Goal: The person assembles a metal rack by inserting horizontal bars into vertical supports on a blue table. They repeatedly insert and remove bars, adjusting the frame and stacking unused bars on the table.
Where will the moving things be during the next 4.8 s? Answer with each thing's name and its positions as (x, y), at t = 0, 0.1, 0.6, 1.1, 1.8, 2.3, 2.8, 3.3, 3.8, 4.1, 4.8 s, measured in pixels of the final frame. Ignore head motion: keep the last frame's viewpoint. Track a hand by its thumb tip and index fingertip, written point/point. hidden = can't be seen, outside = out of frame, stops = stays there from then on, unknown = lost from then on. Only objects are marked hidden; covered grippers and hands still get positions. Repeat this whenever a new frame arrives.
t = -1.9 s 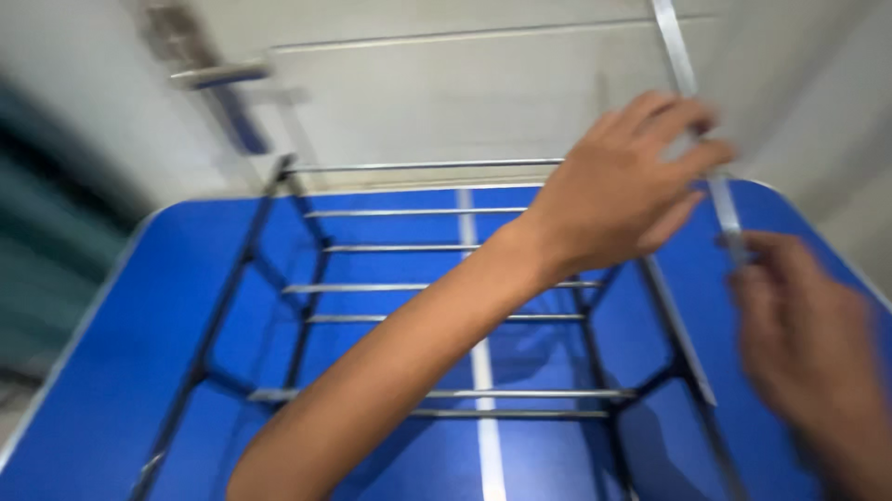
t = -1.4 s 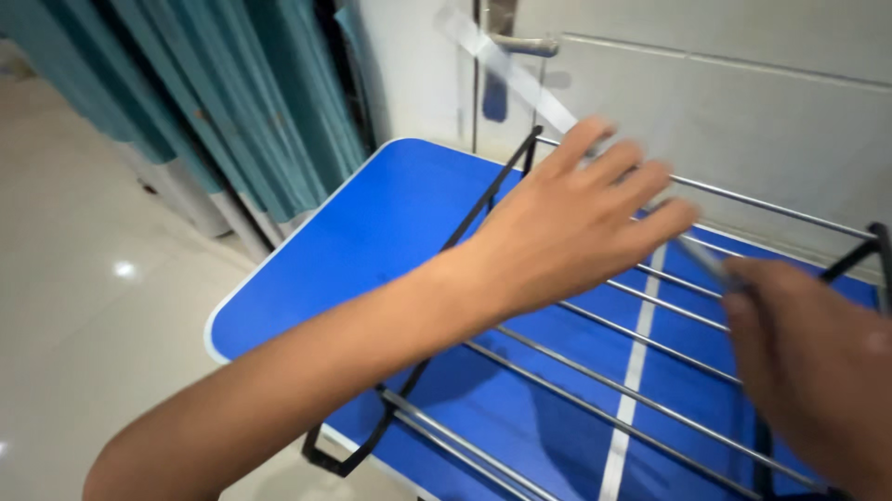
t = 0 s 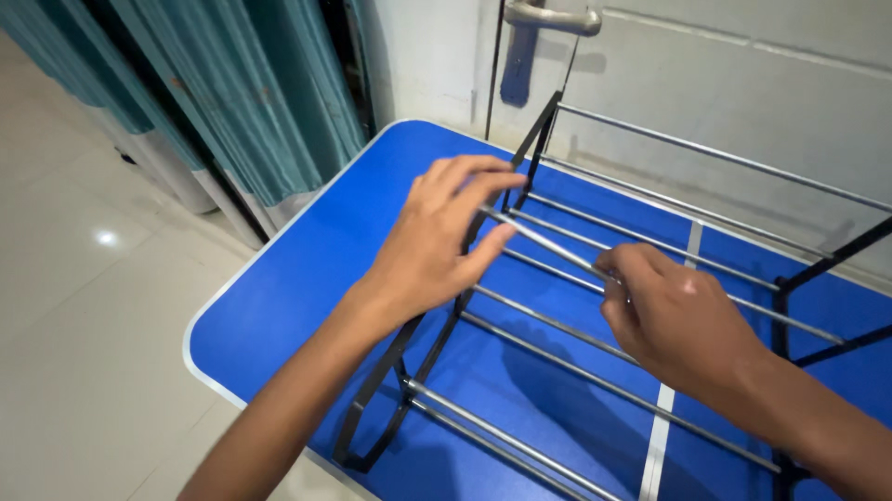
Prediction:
silver metal rod: (613, 281) (617, 285) (625, 290) (674, 251) (667, 248) (668, 245) (692, 227) (703, 230) (708, 232) (696, 236) (697, 230)
left hand: (507, 235)/(518, 181) (501, 239)/(504, 176) (508, 237)/(512, 186) (515, 201)/(513, 141) (505, 197)/(519, 148) (506, 199)/(518, 149) (503, 199)/(520, 151) (510, 201)/(516, 157) (729, 262)/(723, 238) (890, 349)/outside outside
right hand: (608, 292)/(603, 263) (612, 297)/(607, 262) (617, 301)/(609, 265) (667, 255)/(661, 227) (653, 249)/(645, 222) (648, 238)/(643, 219) (655, 213)/(643, 202) (647, 218)/(636, 200) outside outside outside

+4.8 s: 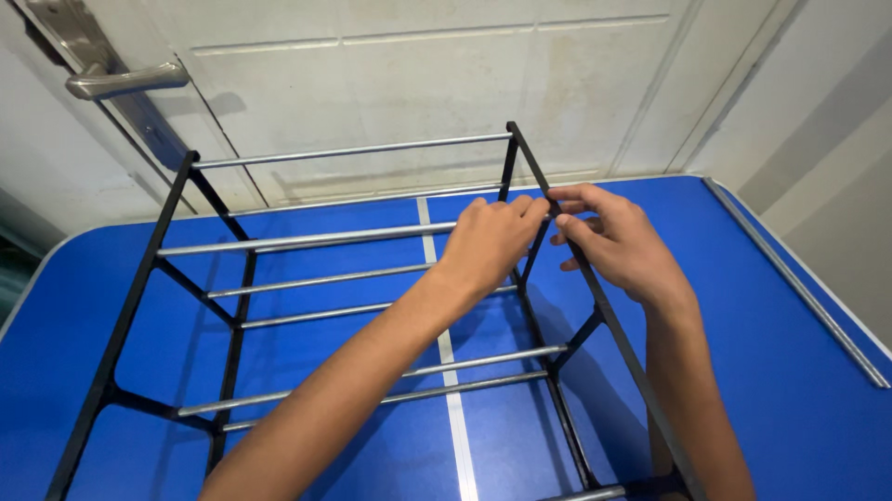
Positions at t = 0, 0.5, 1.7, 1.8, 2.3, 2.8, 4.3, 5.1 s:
silver metal rod: (355, 234) (347, 231) (350, 228) (350, 226) (355, 223) (355, 223) (372, 208) (372, 208)
left hand: (523, 241)/(533, 214) (516, 234)/(534, 207) (526, 218)/(513, 210) (526, 218)/(513, 211) (520, 224)/(532, 204) (518, 223)/(542, 202) (733, 269)/(718, 239) (739, 326)/(738, 302)
right hand: (558, 221)/(549, 195) (559, 223)/(549, 197) (558, 221)/(553, 204) (559, 221)/(553, 206) (566, 224)/(561, 204) (566, 220)/(562, 203) (716, 269)/(706, 244) (776, 315)/(786, 310)

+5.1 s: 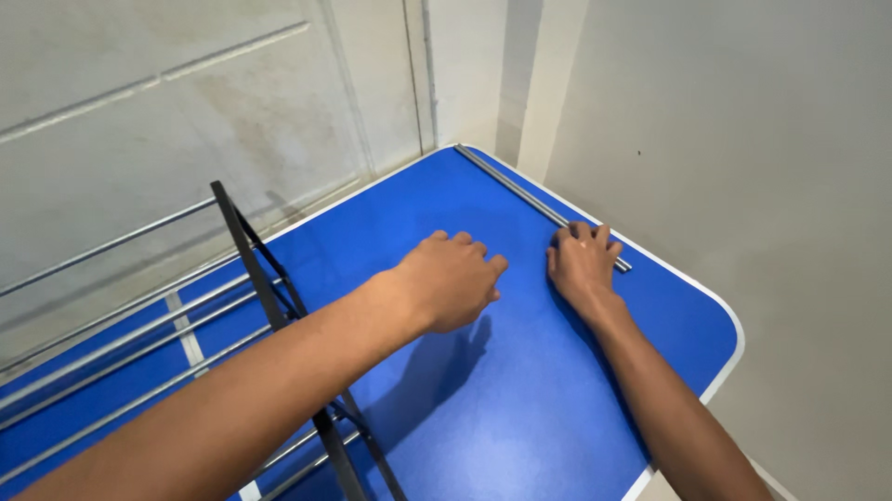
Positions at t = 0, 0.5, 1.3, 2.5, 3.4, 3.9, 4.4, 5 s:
silver metal rod: (539, 207) (521, 222) (382, 187) outside outside outside outside outside
left hand: (493, 300)/(489, 276) (507, 291)/(505, 263) (427, 253)/(438, 228) outside outside outside outside outside
right hand: (551, 253)/(557, 244) (545, 260)/(548, 246) (473, 275)/(478, 263) outside outside outside outside outside

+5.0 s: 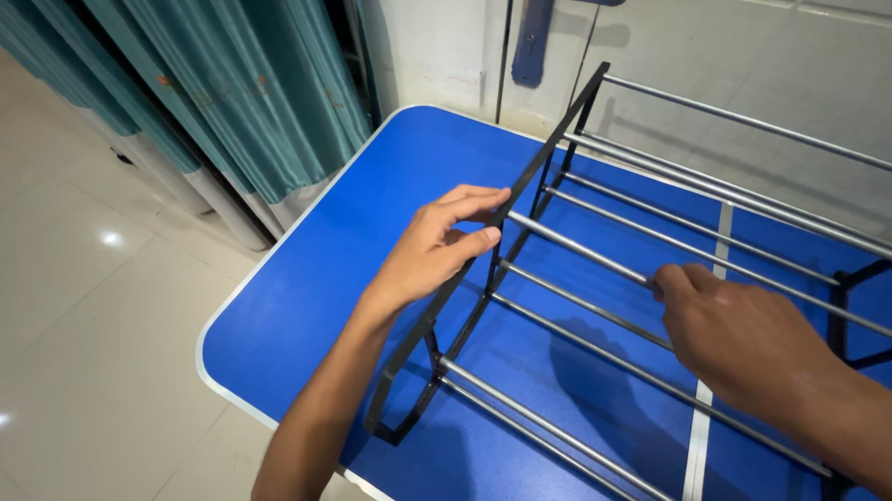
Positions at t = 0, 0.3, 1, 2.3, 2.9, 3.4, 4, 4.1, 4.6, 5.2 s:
silver metal rod: (686, 301) (686, 299) (686, 293) (654, 288) (643, 288) (644, 284) (654, 282) (656, 283) stops
left hand: (498, 235)/(510, 193) (498, 235)/(511, 193) (502, 238)/(510, 193) outside outside outside outside outside outside outside
right hand: (680, 319)/(672, 291) (687, 330)/(663, 288) (647, 294)/(651, 274) outside outside outside outside outside outside outside

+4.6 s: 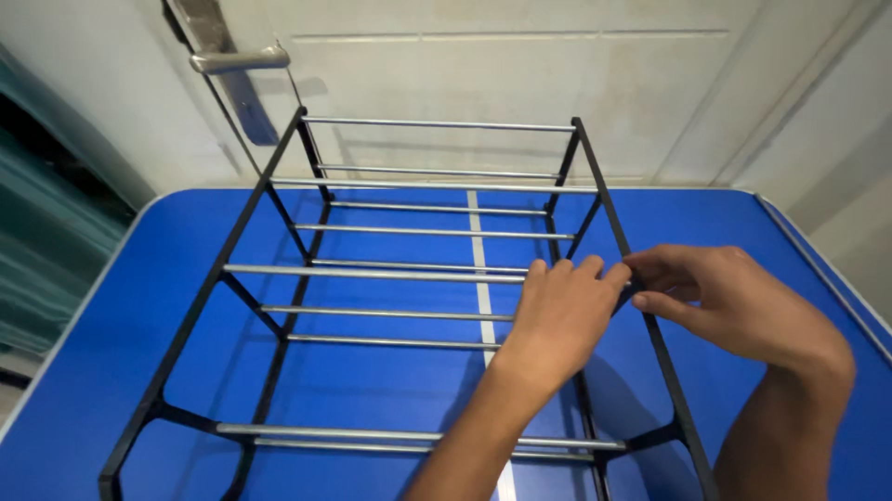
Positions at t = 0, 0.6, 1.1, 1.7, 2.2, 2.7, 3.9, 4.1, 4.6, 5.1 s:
silver metal rod: (833, 285) (833, 285) (833, 285) (833, 285) (833, 285) (833, 285) (864, 345) (866, 306) (550, 187) (367, 323)
left hand: (604, 294)/(617, 272) (606, 301)/(616, 275) (599, 299)/(611, 276) (596, 302)/(616, 279) (579, 303)/(590, 290) (594, 291)/(608, 252) (838, 369)/(872, 336) (889, 321)/outside (601, 249)/(613, 235) (356, 348)/(368, 313)
right hand: (631, 297)/(626, 261) (646, 292)/(629, 258) (648, 294)/(630, 264) (647, 295)/(633, 263) (651, 297)/(636, 268) (646, 289)/(641, 251) (865, 389)/(879, 375) (873, 366)/(875, 354) (655, 315)/(649, 278) (432, 375)/(428, 330)

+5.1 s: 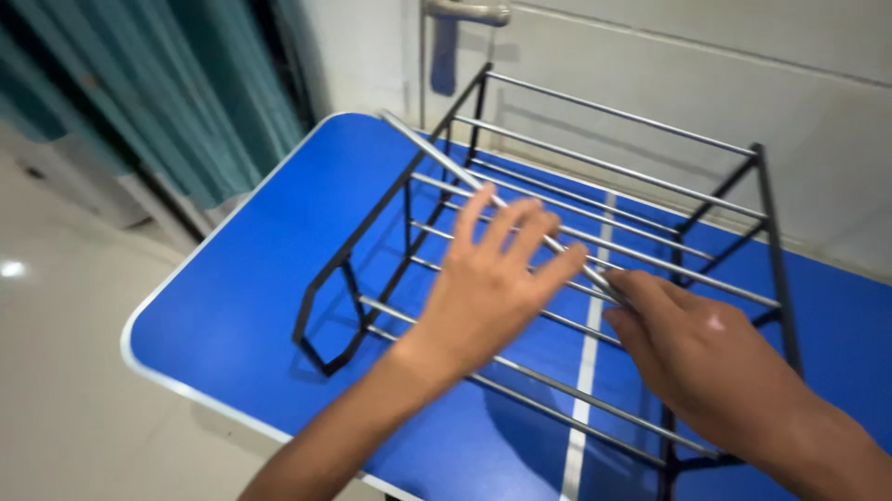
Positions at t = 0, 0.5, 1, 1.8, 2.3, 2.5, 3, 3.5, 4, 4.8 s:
silver metal rod: (564, 253) (546, 323) (550, 337) (546, 345) (547, 336) (551, 337) (550, 337) (553, 337) (554, 335) (507, 343)
left hand: (554, 269)/(578, 243) (335, 280)/(327, 240) (318, 290)/(325, 241) (316, 290)/(321, 242) (315, 286)/(319, 239) (315, 287)/(318, 239) (315, 283)/(318, 239) (314, 283)/(316, 238) (317, 282)/(317, 239) (321, 268)/(319, 246)
right hand: (607, 318)/(612, 280) (569, 363)/(571, 334) (575, 367)/(574, 342) (573, 375)/(574, 355) (578, 369)/(575, 357) (584, 369)/(580, 356) (578, 362)/(572, 345) (585, 364)/(581, 351) (587, 362)/(583, 352) (409, 318)/(418, 301)

